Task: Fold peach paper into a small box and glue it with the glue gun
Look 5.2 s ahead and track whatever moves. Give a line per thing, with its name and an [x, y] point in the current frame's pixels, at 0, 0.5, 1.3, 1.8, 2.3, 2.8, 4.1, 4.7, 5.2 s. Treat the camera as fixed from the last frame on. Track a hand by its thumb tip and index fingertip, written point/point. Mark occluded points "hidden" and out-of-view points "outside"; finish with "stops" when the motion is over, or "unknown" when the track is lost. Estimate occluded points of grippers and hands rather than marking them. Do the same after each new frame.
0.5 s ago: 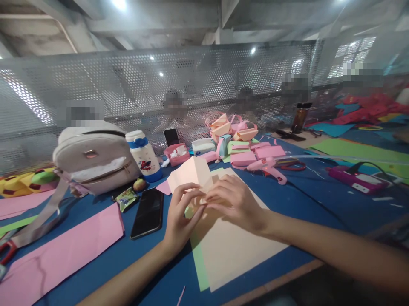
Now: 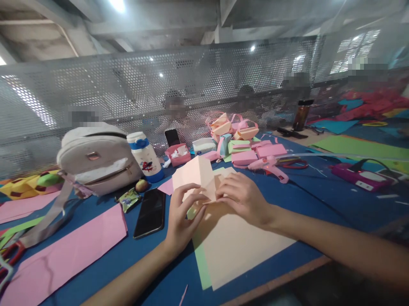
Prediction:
creased peach paper: [201, 175] [199, 178] [196, 180] [193, 176] [225, 199] [210, 199] [216, 184] [223, 189] [228, 207]
left hand: [203, 202]/[207, 200] [205, 202]/[209, 205] [205, 204]/[211, 210] [201, 199]/[208, 203] [208, 217]/[219, 225] [184, 192]/[189, 179] [200, 193]/[197, 181] [210, 210]/[190, 176] [211, 213]/[203, 183]
right hand: [216, 198]/[218, 200] [216, 200]/[217, 202] [225, 183]/[232, 191] [232, 167]/[226, 170] unknown

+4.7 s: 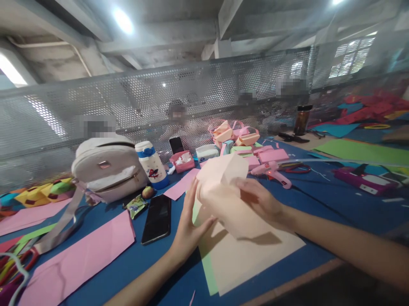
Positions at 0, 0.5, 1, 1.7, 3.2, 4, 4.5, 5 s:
creased peach paper: [227, 194] [233, 212] [232, 213] [227, 205] [225, 190] [225, 205] stops
left hand: [215, 215]/[196, 182] [216, 218]/[208, 189] [213, 216]/[213, 192] [208, 212]/[214, 190] [203, 190]/[214, 182] [211, 195]/[219, 187] [218, 191]/[220, 191] [216, 191]/[218, 194]

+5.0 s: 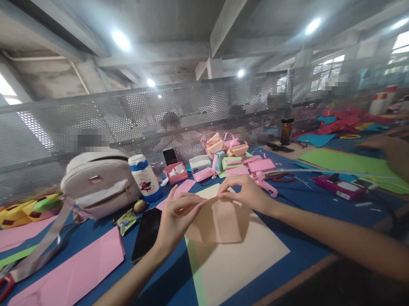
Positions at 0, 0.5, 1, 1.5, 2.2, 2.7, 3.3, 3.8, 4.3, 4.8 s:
creased peach paper: [214, 218] [214, 218] [216, 221] [210, 224] [210, 224] [211, 207] [209, 190] [210, 188] [212, 196] [213, 193]
left hand: [205, 203]/[208, 207] [203, 203]/[205, 209] [191, 203]/[196, 192] [184, 206]/[185, 195] [187, 209]/[191, 198] [191, 197]/[192, 193] [211, 200]/[219, 200] [214, 211]/[220, 213] [202, 200]/[208, 189] [217, 211]/[192, 191]
right hand: [215, 195]/[218, 198] [219, 191]/[226, 197] [225, 188]/[229, 191] [227, 195]/[224, 193] [226, 205]/[222, 194] [225, 201]/[221, 191] [221, 190]/[206, 196] [223, 190]/[228, 165] [217, 209]/[219, 213] [221, 201]/[223, 204]

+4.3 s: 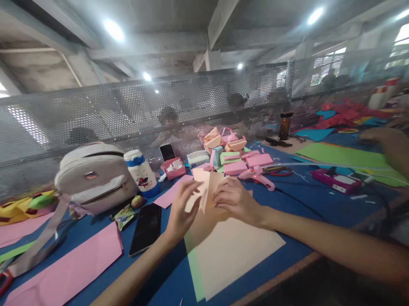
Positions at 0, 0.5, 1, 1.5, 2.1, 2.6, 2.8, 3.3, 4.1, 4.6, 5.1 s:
creased peach paper: [208, 190] [210, 187] [207, 193] [211, 192] [215, 191] [214, 191] [214, 192] [214, 192] [213, 187] [213, 183] [207, 177]
left hand: [198, 195]/[204, 184] [214, 206]/[189, 186] [213, 206]/[203, 185] [217, 212]/[214, 189] [216, 210]/[220, 190] [215, 210]/[220, 192] [214, 210]/[220, 192] [213, 210]/[221, 193] [216, 210]/[191, 183] [211, 207]/[186, 177] [204, 200]/[181, 171]
right hand: [214, 203]/[216, 207] [218, 195]/[219, 199] [214, 205]/[215, 204] [213, 206]/[214, 206] [212, 206]/[215, 207] [211, 206]/[215, 208] [211, 206]/[214, 208] [210, 210]/[213, 210] [218, 198]/[221, 198] [217, 194]/[218, 192] [217, 193]/[216, 184]

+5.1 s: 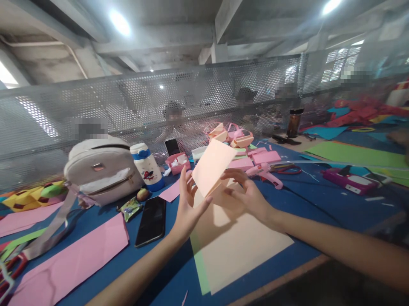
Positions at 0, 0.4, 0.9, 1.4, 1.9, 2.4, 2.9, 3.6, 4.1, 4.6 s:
creased peach paper: [214, 172] [208, 170] [216, 175] [215, 172] [212, 173] [210, 171] [210, 169] [209, 168] [207, 162] [199, 158]
left hand: [211, 195]/[187, 165] [199, 182]/[184, 163] [212, 190]/[195, 167] [212, 191]/[207, 173] [211, 190]/[207, 175] [212, 193]/[205, 172] [212, 193]/[197, 168] [210, 191]/[190, 166] [204, 186]/[180, 159] [202, 187]/[168, 158]
right hand: [224, 188]/[223, 179] [219, 196]/[220, 194] [218, 199]/[219, 187] [216, 184]/[219, 185] [217, 182]/[216, 177] [208, 189]/[208, 191] [206, 188]/[207, 191] [209, 185]/[207, 184] [239, 179]/[236, 178] [283, 179]/[281, 179]

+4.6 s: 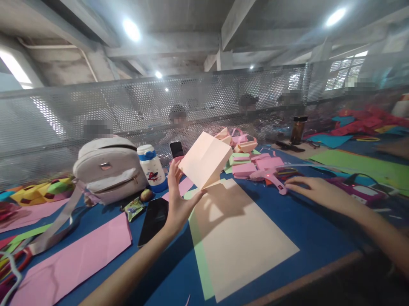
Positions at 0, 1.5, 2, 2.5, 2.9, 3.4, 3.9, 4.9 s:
pink glue gun: [268, 176] [261, 172] [247, 171] [245, 173] [246, 172] [251, 170] [255, 168] [248, 174]
right hand: [287, 185]/[286, 186] [266, 180]/[268, 183] [251, 183]/[258, 185] [250, 185]/[254, 185] [252, 185]/[261, 185] [256, 184]/[263, 184] [258, 183]/[262, 187] [252, 184]/[249, 176]

